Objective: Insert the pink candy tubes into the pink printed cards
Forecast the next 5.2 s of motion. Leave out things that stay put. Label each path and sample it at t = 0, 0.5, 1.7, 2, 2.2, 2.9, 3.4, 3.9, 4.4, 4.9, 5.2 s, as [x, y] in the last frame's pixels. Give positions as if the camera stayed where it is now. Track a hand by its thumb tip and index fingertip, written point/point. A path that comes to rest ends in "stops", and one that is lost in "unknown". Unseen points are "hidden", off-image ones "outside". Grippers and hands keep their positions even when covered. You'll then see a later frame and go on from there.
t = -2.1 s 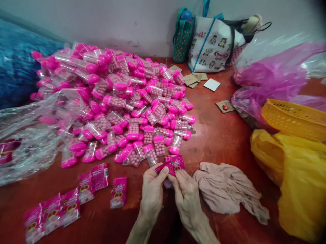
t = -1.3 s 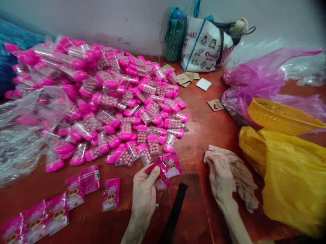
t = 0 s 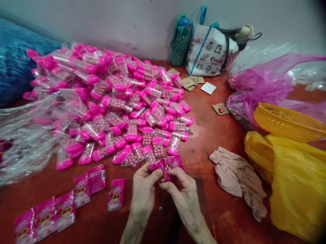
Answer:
pink printed sleeve: [159, 171] [159, 172] [144, 167] [141, 167] [140, 166] [142, 165] [150, 166] [151, 169] [150, 173] [144, 164] [146, 160]
clear candy tube with pink cap: [174, 145] [174, 145] [174, 145] [174, 145] [173, 146] [164, 169] [167, 172] [170, 176] [170, 179] [164, 177] [164, 174]
left hand: [163, 170]/[159, 169] [159, 176]/[155, 173] [139, 162]/[134, 160] [134, 161]/[130, 159] [132, 160]/[129, 159] [132, 159]/[130, 158] [141, 160]/[143, 154] [147, 159]/[152, 156] [150, 165]/[155, 160] [152, 166]/[146, 152] [156, 166]/[156, 160]
right hand: [164, 180]/[164, 180] [169, 173]/[166, 181] [174, 148]/[177, 142] [180, 145]/[175, 140] [177, 146]/[169, 143] [166, 172]/[164, 174] [164, 172]/[160, 174] [165, 179]/[162, 173] [167, 184]/[162, 178] [160, 181]/[157, 176] [160, 181]/[158, 175]

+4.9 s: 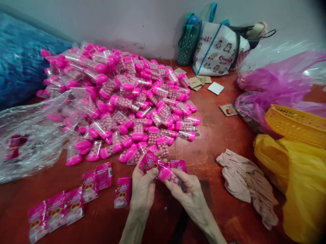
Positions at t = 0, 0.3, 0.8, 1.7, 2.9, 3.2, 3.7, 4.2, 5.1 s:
pink printed sleeve: [151, 163] [153, 159] [156, 160] [156, 157] [178, 157] [179, 159] [186, 162] [183, 157] [190, 163]
left hand: [159, 166]/[153, 152] [163, 166]/[163, 160] [167, 169]/[170, 164] [166, 172]/[172, 169] [174, 177]/[179, 182] [179, 178]/[180, 177] [183, 182]/[182, 181] [180, 179]/[179, 175] [181, 180]/[179, 178]
right hand: [166, 182]/[163, 177] [166, 182]/[164, 176] [168, 181]/[163, 175] [169, 185]/[164, 171] [180, 165]/[175, 160] [176, 167]/[171, 167] [173, 170]/[173, 173] [177, 165]/[174, 166] [178, 164]/[176, 164]

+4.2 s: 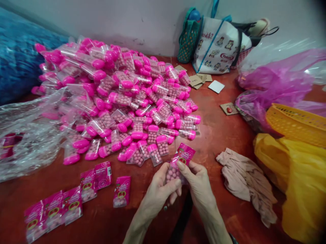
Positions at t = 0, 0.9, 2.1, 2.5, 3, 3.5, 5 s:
pink printed sleeve: [183, 156] [190, 162] [186, 161] [183, 155] [194, 162] [190, 163] [172, 156]
left hand: [181, 178]/[179, 174] [181, 179]/[180, 177] [181, 175]/[180, 175] [177, 173]/[176, 174] [182, 179]/[180, 180] [182, 176]/[181, 181] [173, 169]/[173, 174]
right hand: [178, 164]/[175, 165] [179, 163]/[177, 163] [176, 165]/[172, 163] [177, 166]/[173, 169] [182, 165]/[179, 163] [177, 166]/[175, 172] [180, 177]/[173, 179]

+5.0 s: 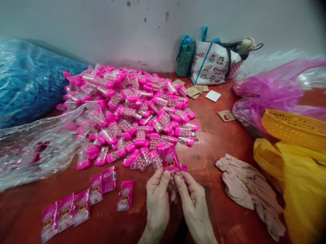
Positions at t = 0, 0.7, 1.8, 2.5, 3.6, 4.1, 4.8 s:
pink printed sleeve: [170, 160] [157, 168] [165, 160] [169, 157] [189, 162] [185, 163] [176, 170]
clear candy tube with pink cap: [173, 180] [166, 183] [170, 175] [172, 174] [177, 172] [178, 172] [174, 175]
left hand: [170, 171]/[171, 177] [152, 168]/[147, 173] [173, 168]/[178, 165] [171, 167]/[177, 163] [180, 178]/[182, 182] [178, 178]/[179, 185] [165, 170]/[173, 164]
right hand: [176, 178]/[171, 182] [171, 180]/[166, 187] [173, 177]/[168, 175] [176, 175]/[169, 175] [178, 167]/[177, 164] [175, 172]/[175, 168] [168, 173]/[167, 171]

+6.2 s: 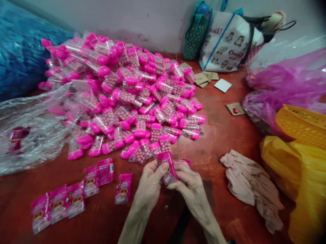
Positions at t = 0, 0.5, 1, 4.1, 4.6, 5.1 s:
pink printed sleeve: [185, 164] [185, 164] [185, 164] [185, 164] [182, 170] [184, 171]
left hand: [170, 162]/[174, 162] [170, 168]/[174, 163] [169, 168]/[173, 163] [154, 192]/[159, 185] [159, 159]/[156, 151] [158, 163]/[158, 159]

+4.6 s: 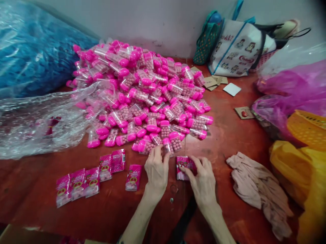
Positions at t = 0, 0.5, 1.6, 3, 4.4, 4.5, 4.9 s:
pink printed sleeve: [188, 167] [190, 169] [185, 163] [165, 171] [172, 169] stops
candy tube in pink printed sleeve: [118, 161] [118, 161] [118, 161] [112, 160] [115, 166] [120, 165] [131, 161]
left hand: [167, 153]/[165, 146] [167, 156]/[166, 152] [182, 162]/[183, 164] [129, 167]/[120, 156] [120, 167]/[119, 162] [123, 167]/[123, 164] [133, 164]/[131, 170]
right hand: [184, 164]/[188, 157] [194, 164]/[193, 155] [184, 170]/[184, 176] [168, 173]/[172, 188] [170, 174]/[175, 186] stops

